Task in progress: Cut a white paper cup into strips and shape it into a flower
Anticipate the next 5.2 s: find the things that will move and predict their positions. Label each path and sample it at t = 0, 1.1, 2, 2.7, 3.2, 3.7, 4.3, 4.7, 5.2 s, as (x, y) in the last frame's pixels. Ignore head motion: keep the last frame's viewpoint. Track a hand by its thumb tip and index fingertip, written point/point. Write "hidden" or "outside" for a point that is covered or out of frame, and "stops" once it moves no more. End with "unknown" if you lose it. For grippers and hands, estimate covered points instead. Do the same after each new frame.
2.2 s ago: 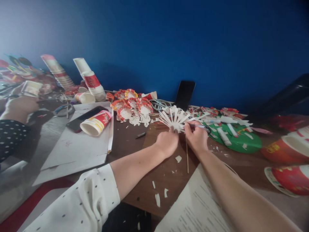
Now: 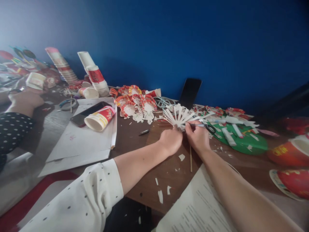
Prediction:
right hand: (186, 124)/(186, 125) (185, 124)/(184, 124) (183, 124)/(183, 125) (183, 124)/(183, 124) (183, 124)/(183, 124) (183, 124)/(182, 124) (182, 123)/(182, 124) (192, 120)/(191, 116) (190, 122)/(200, 116)

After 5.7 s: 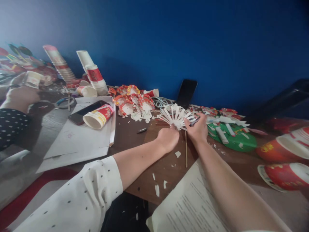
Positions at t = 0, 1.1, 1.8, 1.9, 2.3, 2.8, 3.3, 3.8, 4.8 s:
white paper cup cut into radial strips: (174, 119) (177, 113) (178, 115) (177, 114) (177, 115) (175, 118) (174, 121) (175, 120) (175, 119)
black and silver pen: (194, 122) (203, 125) (204, 124) (204, 124) (212, 125) (194, 130) (196, 130) (192, 129) (188, 127)
left hand: (174, 135)/(175, 130) (174, 120)/(173, 121) (175, 120)/(175, 121) (175, 120)/(175, 121) (175, 121)/(176, 120) (176, 126)/(174, 124) (178, 135)/(178, 134) (174, 139)/(176, 138) (175, 139)/(177, 133)
right hand: (185, 119)/(196, 113) (192, 116)/(201, 112) (193, 116)/(203, 112) (193, 116)/(203, 111) (205, 117)/(214, 107) (190, 123)/(189, 114) (190, 122)/(190, 111) (182, 123)/(181, 120) (179, 125)/(178, 125)

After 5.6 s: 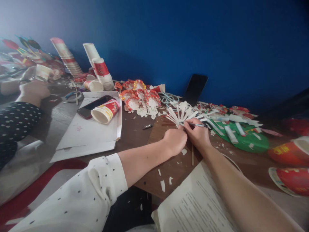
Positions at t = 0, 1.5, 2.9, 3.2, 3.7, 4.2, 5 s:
black and silver pen: (195, 124) (195, 125) (196, 125) (196, 125) (195, 125) (195, 125) (207, 126)
right hand: (185, 122)/(184, 123) (185, 122)/(184, 123) (185, 122)/(185, 124) (185, 122)/(184, 124) (184, 122)/(184, 124) (184, 122)/(183, 124) (194, 121)/(193, 121)

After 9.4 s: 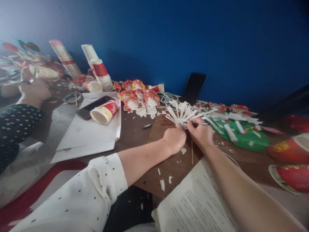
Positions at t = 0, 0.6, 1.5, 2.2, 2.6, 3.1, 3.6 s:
black and silver pen: (199, 124) (200, 124) (200, 123) (200, 123) (200, 123) (202, 123) (207, 122)
right hand: (188, 121)/(189, 123) (189, 121)/(189, 123) (189, 121)/(189, 122) (189, 121)/(189, 122) (188, 121)/(189, 122) (190, 119)/(190, 120) (196, 117)/(204, 114)

